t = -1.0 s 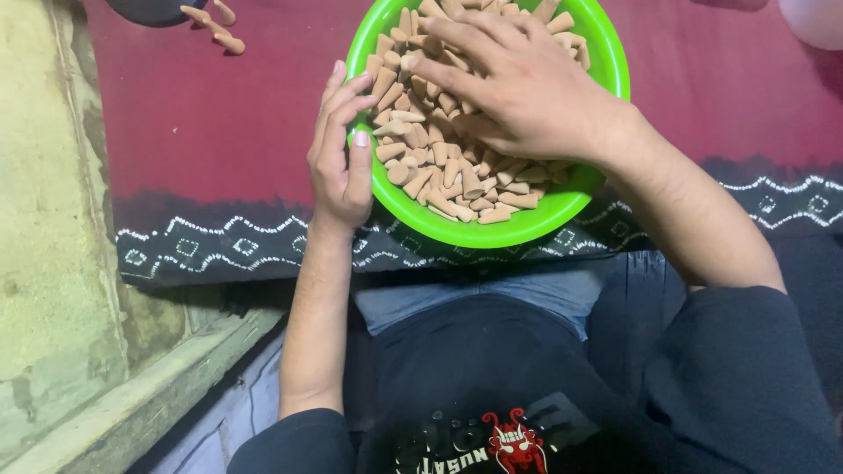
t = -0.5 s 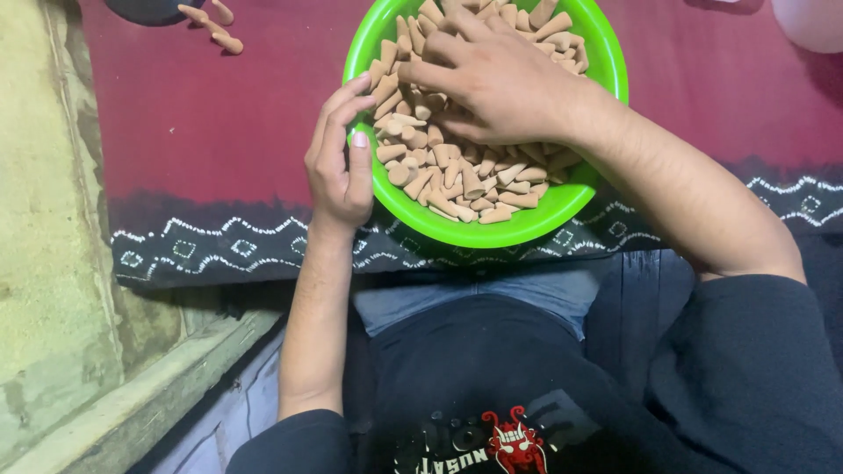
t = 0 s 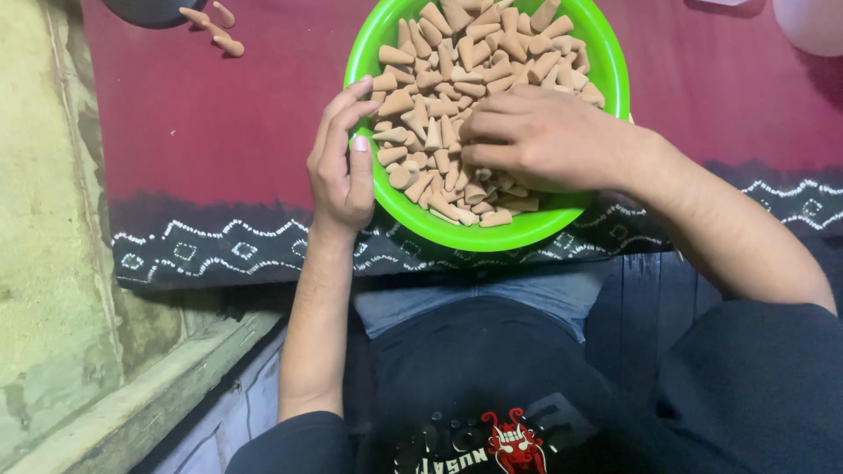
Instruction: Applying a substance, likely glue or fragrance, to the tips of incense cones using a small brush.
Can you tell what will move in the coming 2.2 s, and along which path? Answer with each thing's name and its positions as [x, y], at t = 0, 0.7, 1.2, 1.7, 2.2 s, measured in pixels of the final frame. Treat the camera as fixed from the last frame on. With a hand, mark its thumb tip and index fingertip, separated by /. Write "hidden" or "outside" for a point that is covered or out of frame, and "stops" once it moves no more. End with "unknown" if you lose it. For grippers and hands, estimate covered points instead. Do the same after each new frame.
tan incense cone: hidden hidden hidden [482, 56] [464, 72]
left hand: [357, 136]/[376, 106] [361, 137]/[378, 105] [359, 137]/[375, 104] [357, 135]/[374, 102] [345, 134]/[342, 96]
right hand: [497, 159]/[468, 150] [503, 60]/[469, 45] [474, 39]/[480, 38] [492, 36]/[491, 2] [471, 55]/[468, 18]

